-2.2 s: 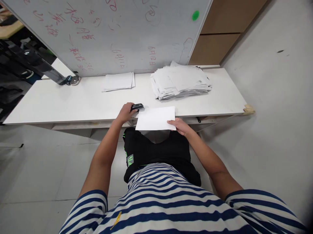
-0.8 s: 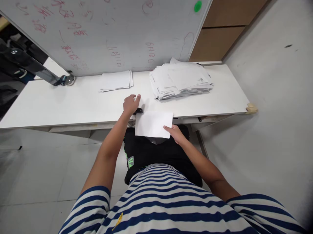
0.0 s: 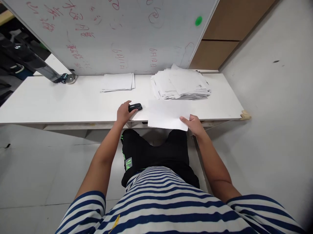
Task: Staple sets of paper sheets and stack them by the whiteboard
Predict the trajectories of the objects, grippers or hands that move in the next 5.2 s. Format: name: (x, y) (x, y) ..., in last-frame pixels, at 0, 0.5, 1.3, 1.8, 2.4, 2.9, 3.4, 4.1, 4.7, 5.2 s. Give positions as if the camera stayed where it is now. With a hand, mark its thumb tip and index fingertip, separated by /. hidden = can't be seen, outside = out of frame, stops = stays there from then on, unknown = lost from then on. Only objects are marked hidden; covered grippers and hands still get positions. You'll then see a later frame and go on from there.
set of white paper sheets: (168, 115) (164, 115) (118, 81) stops
set of white paper sheets: hidden hidden hidden hidden (186, 79) (187, 79) (186, 79) (164, 103) stops
left hand: (136, 109)/(131, 102) (136, 109)/(133, 105) (139, 109)/(135, 109) (137, 109)/(133, 107) (135, 108)/(132, 106) (135, 108)/(131, 106) (135, 107)/(131, 106) (147, 108)/(147, 105) (149, 104)/(147, 102) (147, 103)/(144, 102)
right hand: (180, 117)/(180, 119) (176, 117)/(175, 118) (123, 78)/(127, 75) (144, 78)/(144, 69) (177, 86)/(185, 81) (178, 81)/(182, 83) (178, 85)/(182, 76) (184, 100)/(183, 92) (183, 100)/(181, 100) (186, 100)/(186, 108)

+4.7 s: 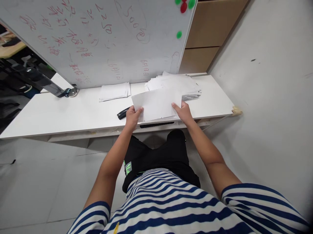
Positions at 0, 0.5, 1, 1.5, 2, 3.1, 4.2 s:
black stapler: (125, 113) (125, 113) (125, 113) (125, 113) (125, 113) (136, 115) (137, 116)
set of white paper sheets: (156, 105) (157, 106) (155, 106) (153, 110) (154, 109) (160, 124) (156, 126)
left hand: (143, 108)/(141, 106) (141, 107)/(139, 106) (142, 108)/(139, 107) (146, 113)/(142, 110) (149, 112)/(147, 112) (138, 118)/(138, 113) (141, 104)/(139, 106)
right hand: (172, 102)/(172, 101) (175, 101)/(177, 108) (173, 101)/(173, 108) (161, 109)/(162, 108) (161, 111)/(162, 111) (167, 126)/(168, 126) (163, 126)/(164, 127)

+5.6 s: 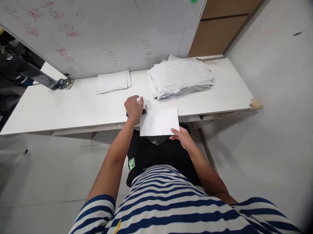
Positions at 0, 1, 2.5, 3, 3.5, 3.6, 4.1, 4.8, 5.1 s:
set of white paper sheets: (159, 122) (180, 106) (113, 82) stops
set of white paper sheets: hidden hidden hidden (186, 72) (190, 70) (190, 71) (189, 71) (158, 85) (164, 88)
left hand: (142, 97)/(140, 98) (132, 106)/(134, 110) (132, 108)/(134, 113) (130, 108)/(132, 113) (129, 108)/(131, 113) (129, 108)/(131, 113) (129, 108)/(131, 113) (152, 102)/(148, 93) (160, 99)/(164, 95)
right hand: (171, 128)/(171, 129) (194, 115)/(193, 117) (132, 88)/(134, 81) (178, 84)/(185, 77) (185, 79)/(184, 81) (186, 78)/(184, 82) (189, 78)/(187, 84) (177, 98)/(171, 99) (166, 111)/(162, 113)

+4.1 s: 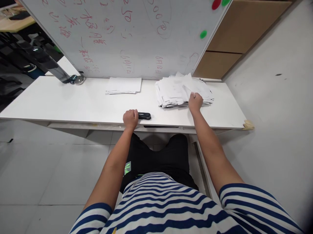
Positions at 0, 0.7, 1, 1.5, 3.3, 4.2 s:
set of white paper sheets: (194, 87) (169, 93) (174, 97) (183, 105) (211, 125) (164, 103)
left hand: (135, 110)/(136, 116) (161, 108)/(157, 99) (170, 106)/(172, 103) (182, 119)/(176, 103) unknown
right hand: (193, 93)/(190, 98) (185, 107)/(178, 107) (174, 117)/(168, 118) (184, 109)/(178, 118) (214, 125)/(206, 129) (190, 106)/(188, 110)

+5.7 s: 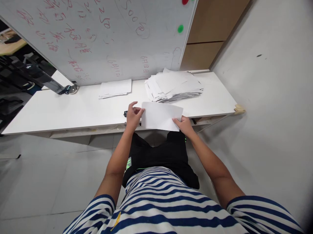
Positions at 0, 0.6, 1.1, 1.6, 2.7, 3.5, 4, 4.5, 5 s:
black stapler: (130, 114) (135, 113) (136, 113) (138, 113) (136, 114) (133, 111) stops
set of white paper sheets: (162, 116) (158, 122) (152, 123) (153, 122) (158, 122) (162, 117) (124, 89) (115, 88) (116, 88)
left hand: (144, 109)/(138, 102) (139, 116)/(137, 112) (139, 107)/(137, 108) (139, 103)/(136, 103) (138, 115)/(135, 110) (135, 112)/(132, 109) (136, 112)/(132, 109) (137, 113)/(133, 110) (135, 112)/(132, 109)
right hand: (173, 118)/(173, 119) (168, 124)/(168, 123) (161, 124)/(161, 122) (163, 124)/(163, 123) (169, 121)/(168, 120) (175, 117)/(174, 114) (139, 88)/(141, 89) (122, 86)/(124, 81) (157, 86)/(161, 78)

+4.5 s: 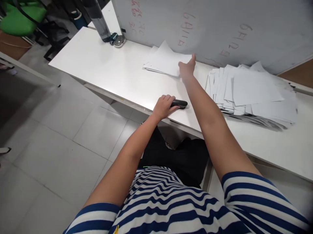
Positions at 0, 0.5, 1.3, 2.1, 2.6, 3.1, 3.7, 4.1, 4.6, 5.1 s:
white paper sheet: (257, 88) (257, 88) (274, 87) (214, 121) (208, 124) (206, 128) (207, 133) (206, 136) (235, 126) (213, 107)
white paper sheet: hidden hidden hidden (282, 97) (277, 100) (212, 129) (213, 134) (212, 138) (247, 131) (219, 109)
left hand: (179, 107)/(175, 101) (177, 105)/(175, 98) (177, 104)/(173, 97) (195, 123)/(192, 121) (189, 123)/(183, 128) (193, 129)/(190, 130) (188, 127)/(186, 129) (193, 131)/(188, 130) (207, 121)/(198, 117) (200, 112)/(198, 103)
right hand: (178, 60)/(183, 54) (234, 86)/(247, 76) (280, 95)/(265, 96) (263, 114)/(276, 105) (265, 112)/(265, 106) (189, 137)/(190, 132) (186, 142)/(190, 134) (198, 143)/(196, 133) (261, 145)/(254, 134) (224, 121)/(220, 117)

